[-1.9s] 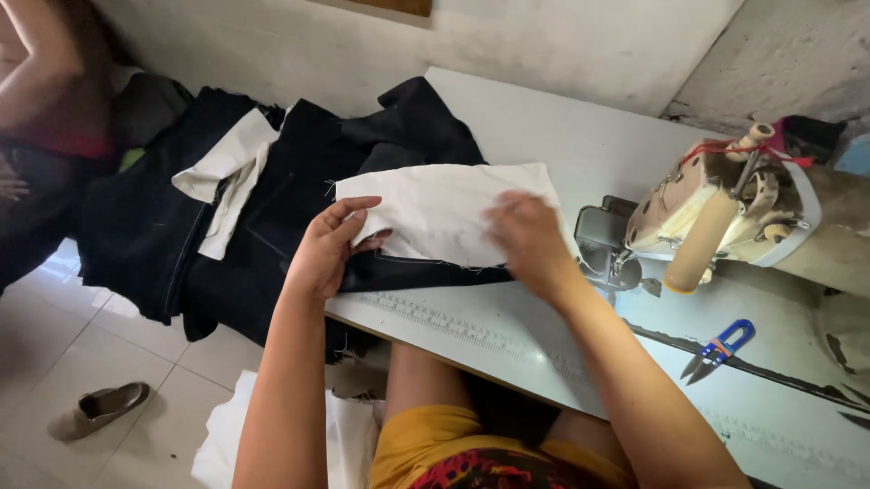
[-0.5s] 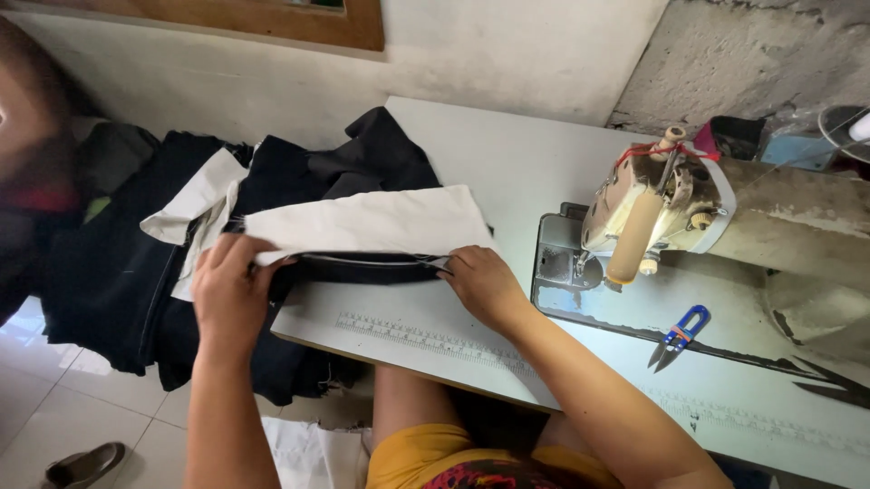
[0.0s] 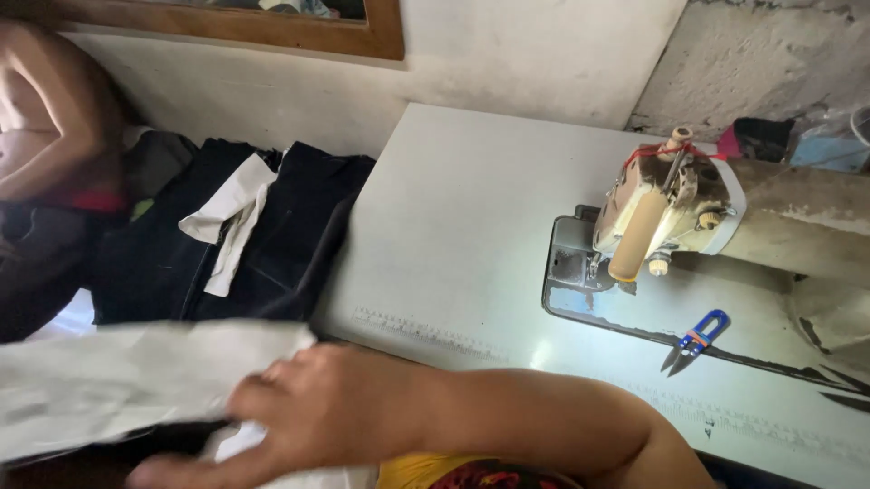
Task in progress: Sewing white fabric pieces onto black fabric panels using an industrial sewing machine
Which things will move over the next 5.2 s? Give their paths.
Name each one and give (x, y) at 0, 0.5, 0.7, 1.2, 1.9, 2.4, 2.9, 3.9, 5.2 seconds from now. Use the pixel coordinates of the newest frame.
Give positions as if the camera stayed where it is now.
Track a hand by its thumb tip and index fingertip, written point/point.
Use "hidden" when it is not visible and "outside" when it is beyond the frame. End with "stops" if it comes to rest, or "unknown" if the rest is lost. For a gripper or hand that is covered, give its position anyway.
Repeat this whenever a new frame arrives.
black fabric panel with white lettering: (136, 435) (400, 269) (478, 317) (473, 305) (481, 296) (463, 308) (469, 302) (466, 300) (465, 290)
left hand: (122, 339)/(119, 319) (560, 230)/(568, 186) (565, 226)/(562, 201) (542, 231)/(543, 213) (572, 229)/(581, 219) (577, 245)/(570, 236) (583, 255)/(571, 242) (574, 259)/(563, 247) (580, 301)/(595, 279)
right hand: (255, 420)/(177, 440) (557, 394)/(559, 352) (580, 378)/(579, 351) (558, 305)/(554, 291) (556, 287)/(562, 243) (571, 328)/(565, 297) (586, 326)/(581, 289) (582, 332)/(575, 302) (589, 354)/(589, 319)

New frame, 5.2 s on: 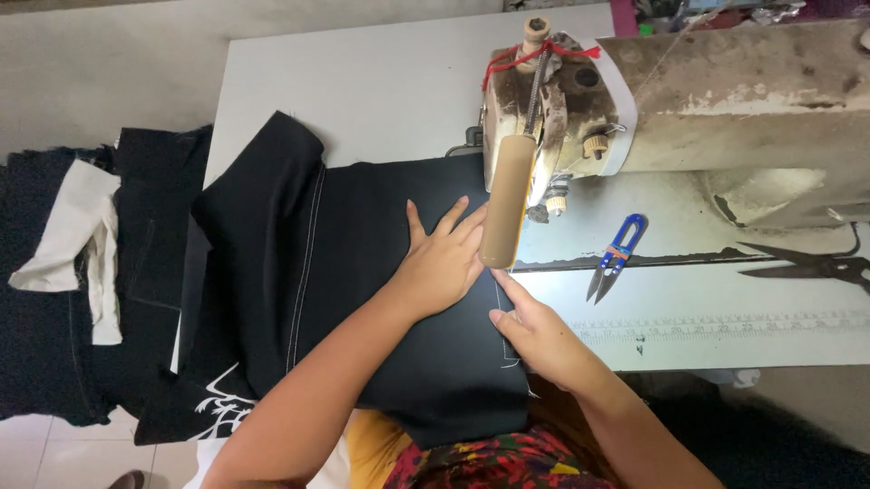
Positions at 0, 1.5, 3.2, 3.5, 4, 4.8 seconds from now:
black fabric panel with white lettering: (347, 285) (349, 297) outside (300, 264) (331, 263) (337, 247)
left hand: (480, 255)/(492, 222) (459, 242)/(453, 207) unknown
right hand: (499, 316)/(494, 270) (513, 237)/(523, 244) (379, 361)/(388, 374) (507, 398)/(507, 386) (443, 418)/(444, 416) (460, 331)/(458, 312)

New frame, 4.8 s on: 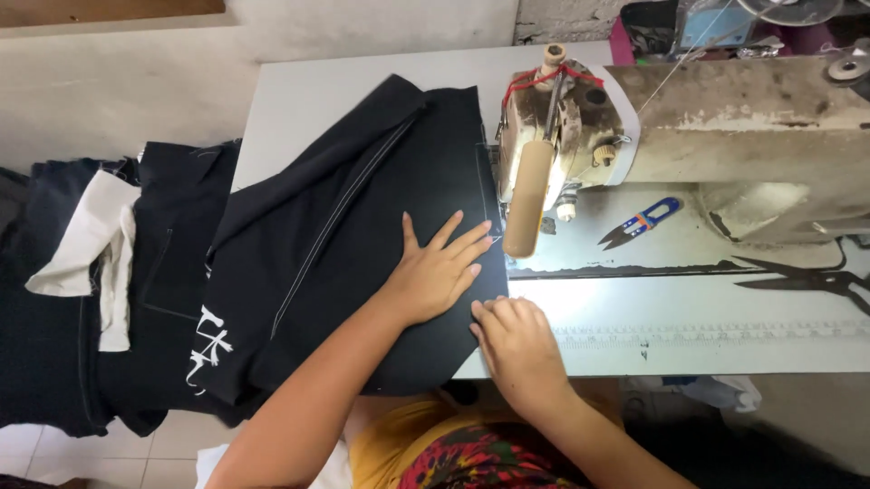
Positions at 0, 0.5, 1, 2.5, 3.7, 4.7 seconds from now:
black fabric panel with white lettering: (360, 244) (364, 226) (364, 239) (380, 259) (370, 235) (357, 229)
left hand: (477, 267)/(492, 241) (487, 245)/(503, 221) (448, 379)/(431, 347) (495, 303)/(515, 282) (488, 268)/(509, 257) (481, 204)/(490, 179)
right hand: (474, 325)/(472, 307) (486, 301)/(485, 284) (550, 333)/(534, 314) (488, 417)/(467, 413) (497, 396)/(481, 392) (644, 240)/(656, 230)

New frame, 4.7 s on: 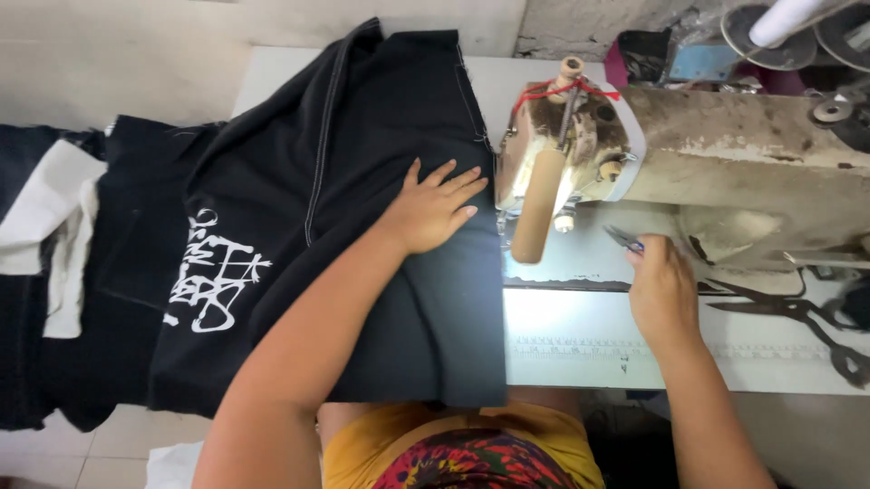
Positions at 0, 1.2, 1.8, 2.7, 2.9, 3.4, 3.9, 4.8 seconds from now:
black fabric panel with white lettering: (347, 224) (332, 227) (300, 245) (343, 246) (334, 241) (333, 242) (335, 234) (345, 234)
blue thread snips: (631, 244) (524, 253) (620, 300) stops
left hand: (474, 209)/(483, 185) (400, 293)/(403, 246) (145, 295)/(145, 277) (337, 164)/(350, 137) (454, 185)/(457, 160) (412, 130)/(401, 110) (407, 169)/(406, 165) (469, 160)/(473, 132)
right hand: (625, 257)/(636, 248) (529, 270)/(545, 275) (305, 285)/(320, 241) (426, 329)/(420, 287) (407, 342)/(395, 308) (415, 332)/(432, 276) (397, 352)/(417, 287) (512, 319)/(491, 296)

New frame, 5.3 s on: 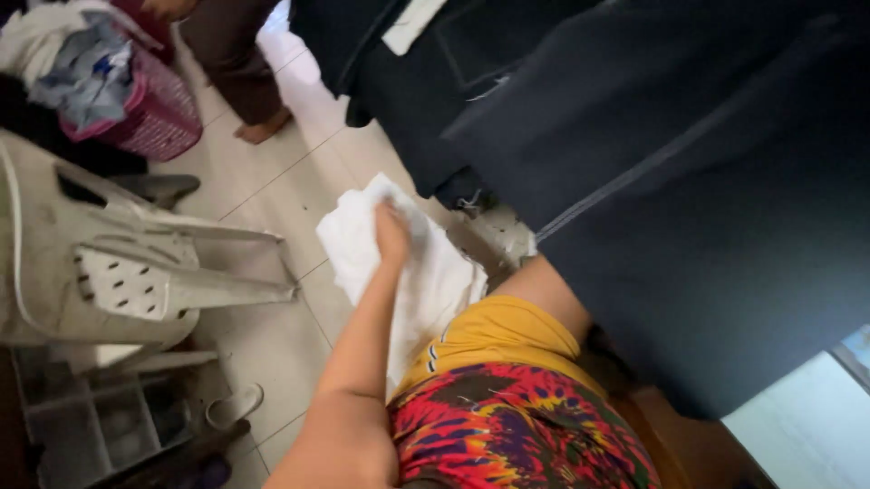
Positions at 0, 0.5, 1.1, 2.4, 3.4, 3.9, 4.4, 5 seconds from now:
black fabric panel with white lettering: (693, 190) (693, 190) (693, 190) (693, 190) (740, 152) (750, 151) (748, 149) (742, 140)
white fabric piece: (401, 272) (381, 289) (596, 325) (708, 158) (776, 197) (795, 193) (786, 189) (726, 202)
left hand: (396, 197)/(394, 193) (376, 238)/(376, 233) (568, 303)/(623, 262) (795, 140)/(852, 103) outside outside outside outside

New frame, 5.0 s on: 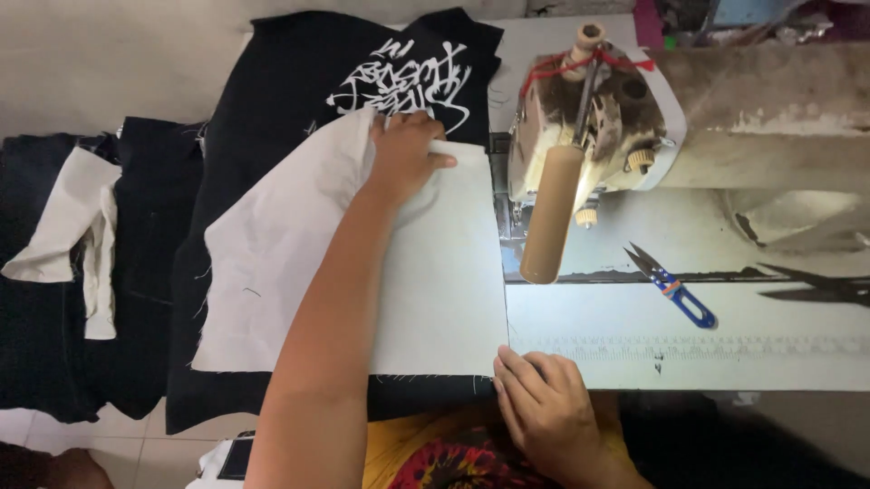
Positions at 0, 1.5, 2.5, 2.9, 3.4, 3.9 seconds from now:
blue thread snips: (673, 287) (657, 271) (514, 238) (516, 238) (601, 233) (601, 233)
left hand: (454, 161)/(442, 144) (490, 261)/(498, 218) (492, 264)/(499, 220) (493, 264)/(500, 220) (485, 254)/(500, 222) (482, 214)/(493, 226)
right hand: (496, 378)/(496, 363) (677, 286)/(669, 270) (543, 251)/(528, 249) (550, 254)/(528, 249) (524, 289)/(518, 243) (497, 299)/(497, 269)

